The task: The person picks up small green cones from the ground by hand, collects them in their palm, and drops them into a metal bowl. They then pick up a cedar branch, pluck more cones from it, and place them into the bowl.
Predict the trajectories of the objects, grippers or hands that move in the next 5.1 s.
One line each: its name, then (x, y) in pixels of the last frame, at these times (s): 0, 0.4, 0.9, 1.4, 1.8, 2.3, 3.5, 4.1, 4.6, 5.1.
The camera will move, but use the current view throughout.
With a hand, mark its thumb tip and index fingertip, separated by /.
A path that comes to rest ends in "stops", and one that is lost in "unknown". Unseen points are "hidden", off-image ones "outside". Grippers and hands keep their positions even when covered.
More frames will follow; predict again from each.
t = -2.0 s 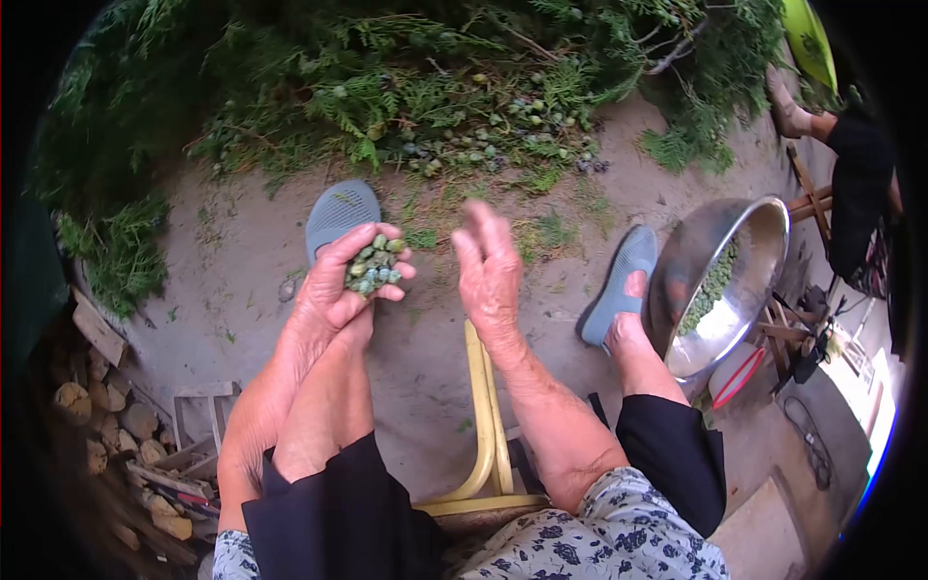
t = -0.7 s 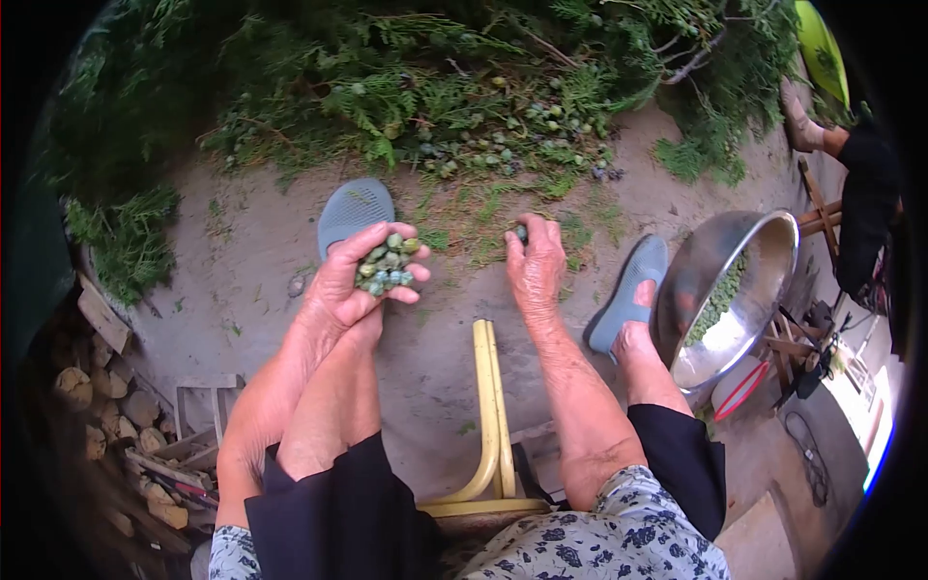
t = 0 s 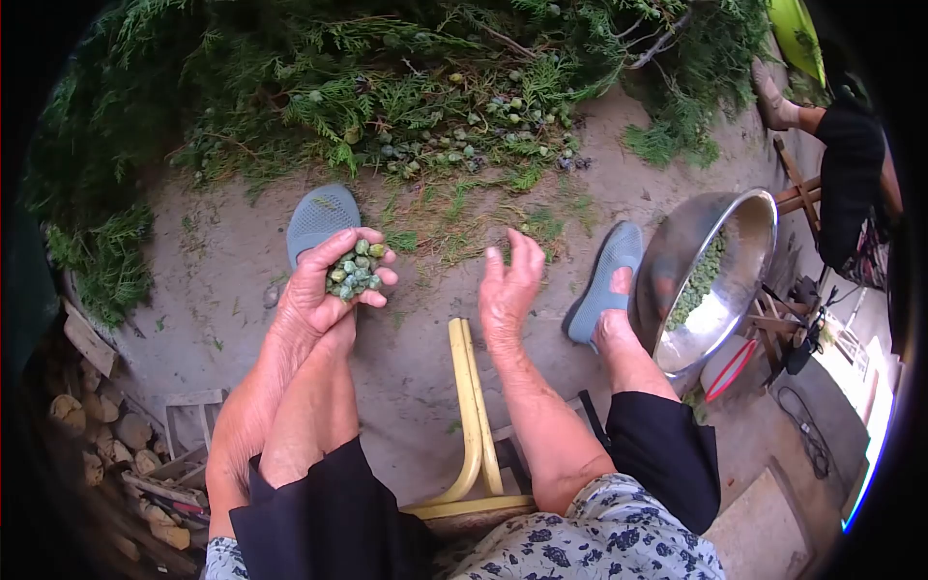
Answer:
small green cone: hidden (498, 233) (498, 233) (498, 233) (499, 234) (407, 268) hidden hidden hidden hidden
small green cone: hidden hidden hidden hidden hidden hidden (512, 286) (392, 302) hidden hidden
right hand: (478, 250)/(489, 233) (516, 250)/(516, 240) (524, 228)/(531, 223) (521, 229)/(529, 223) (503, 244)/(510, 230) (408, 274)/(414, 254) (503, 285)/(511, 278) (384, 303)/(390, 284) (573, 214)/(595, 205) (471, 204)/(495, 178)

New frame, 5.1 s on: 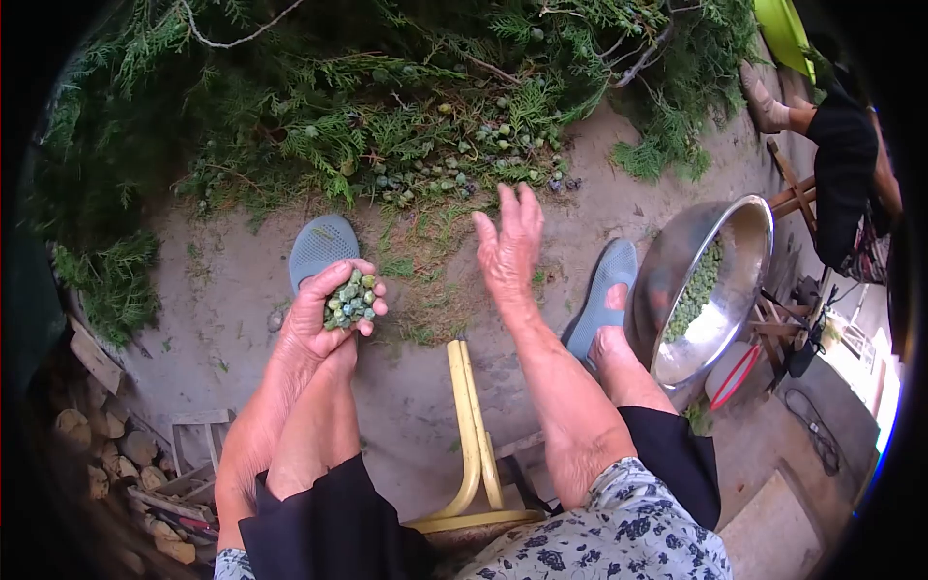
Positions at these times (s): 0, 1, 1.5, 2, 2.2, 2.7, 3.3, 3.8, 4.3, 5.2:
small bunch of green cones: hidden (505, 234) (521, 235) (506, 245) (469, 243) (479, 241) (506, 218) (459, 219) (455, 210) (421, 229)
right hand: (463, 230)/(486, 204) (507, 243)/(513, 233) (511, 232)/(519, 225) (485, 240)/(491, 235) (453, 237)/(462, 232) (460, 241)/(464, 233) (478, 214)/(482, 205) (439, 221)/(442, 208) (434, 208)/(441, 195) (395, 225)/(400, 215)

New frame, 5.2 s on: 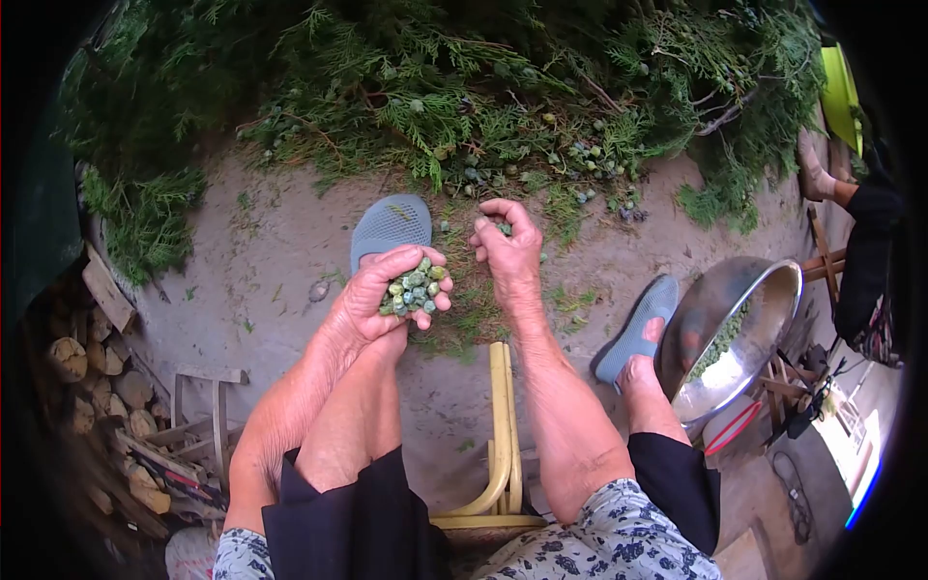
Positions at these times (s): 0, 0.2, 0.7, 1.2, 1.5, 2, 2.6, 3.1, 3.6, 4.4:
handful of green cones: (414, 289) (412, 289) (412, 289) (409, 290) (408, 290) (409, 289) (413, 289) (412, 287) (388, 275) (725, 246)
small bunch of green cones: (502, 229) (491, 227) (468, 204) (451, 229) (488, 240) (464, 205) (548, 265) (545, 327) (613, 316) (631, 292)
right hand: (476, 220)/(483, 211) (459, 216)/(463, 215) (459, 191)/(462, 178) (447, 235)/(450, 218) (475, 237)/(472, 230) (457, 200)/(462, 183) (543, 262)/(555, 250) (535, 320)/(541, 309) (602, 304)/(604, 299) (626, 271)/(622, 264)

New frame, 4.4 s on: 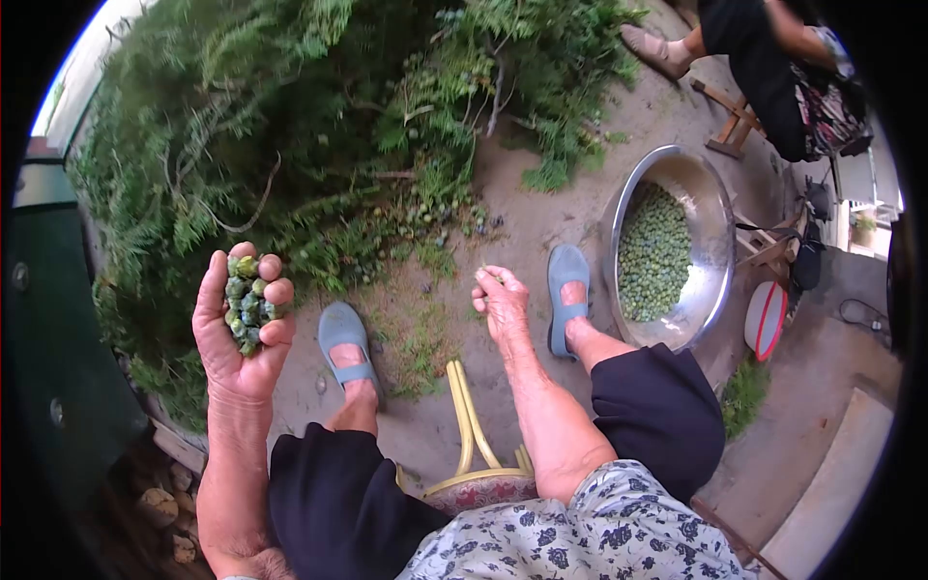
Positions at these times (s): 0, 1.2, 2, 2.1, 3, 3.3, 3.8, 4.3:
handful of green cones: (248, 303) (756, 276) hidden hidden hidden hidden hidden hidden
small bunch of green cones: (496, 283) (783, 305) hidden hidden hidden hidden hidden hidden
left hand: (215, 255)/(241, 246) (786, 240)/(745, 238) (777, 354)/(762, 360) (744, 381)/(726, 382) outside outside outside outside
right hand: (478, 272)/(480, 268) (794, 307)/(785, 296) (791, 338)/(784, 334) (784, 408)/(761, 409) (778, 393)/(785, 382) (716, 446)/(726, 439) (726, 449)/(737, 441) (728, 439)/(734, 430)

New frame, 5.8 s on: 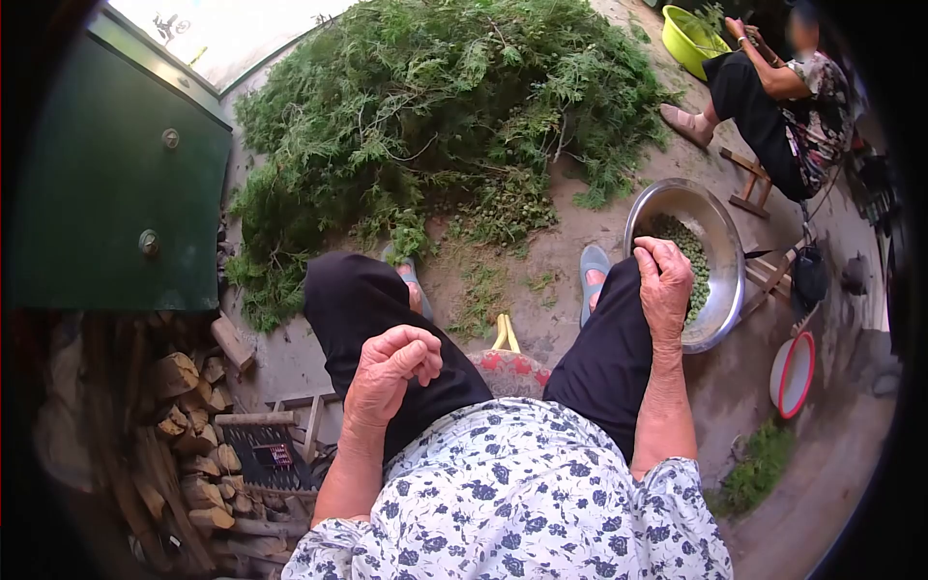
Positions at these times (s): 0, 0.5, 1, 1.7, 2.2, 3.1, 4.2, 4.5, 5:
cedar branch with green cones: hidden hidden hidden hidden hidden hidden (483, 145) (483, 145) (458, 140)
left hand: (419, 341)/(432, 346) (417, 339)/(434, 341) (462, 329)/(473, 335) (494, 329)/(501, 341) (580, 213)/(570, 209) (509, 173)/(506, 164) (529, 184)/(529, 173) (544, 189)/(544, 177) (545, 176)/(545, 164)
right hand: (642, 251)/(644, 244) (637, 250)/(639, 243) (651, 260)/(653, 253) (625, 252)/(626, 243) (488, 256)/(492, 219) (467, 173)/(458, 165) (557, 122)/(558, 116) (541, 173)/(541, 170) (488, 181)/(492, 178)

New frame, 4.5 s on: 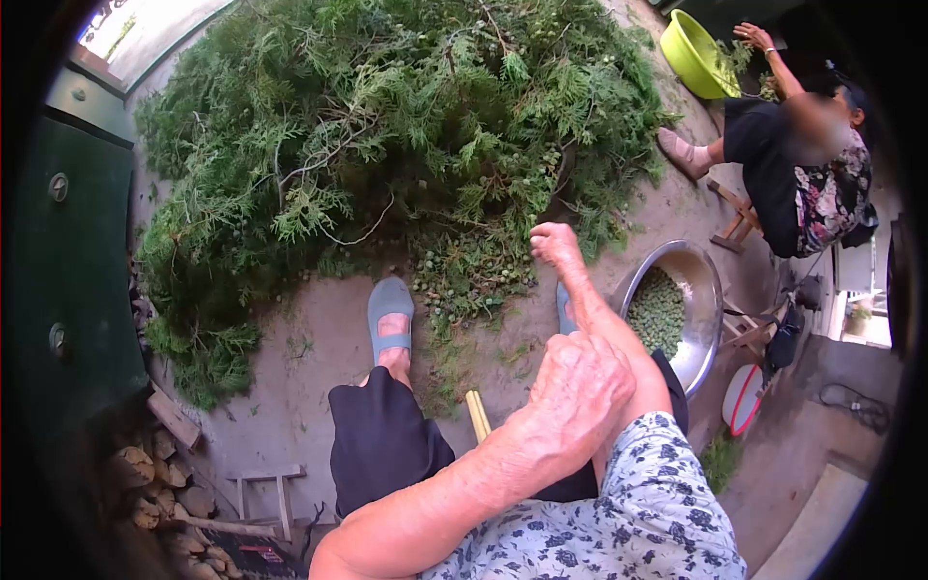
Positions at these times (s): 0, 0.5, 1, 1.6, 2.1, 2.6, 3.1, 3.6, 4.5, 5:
cedar branch with green cones: (471, 228) (435, 219) (499, 214) hidden (880, 237) (886, 224) hidden hidden hidden hidden
left hand: (589, 388)/(592, 368) (594, 368)/(594, 342) (568, 339)/(564, 326) (483, 104)/(476, 100) (683, 284)/(681, 262) (689, 209)/(683, 194) (701, 199)/(691, 179) (679, 169)/(661, 148) (690, 207)/(676, 199) (662, 182)/(650, 181)
right hand: (532, 238)/(530, 231) (460, 242)/(464, 236) (584, 206)/(583, 214) (615, 306)/(611, 292) (685, 230)/(669, 221) (700, 220)/(700, 224) (674, 235)/(691, 225) (720, 212)/(735, 195) (711, 208)/(697, 200) (669, 228)/(688, 197)

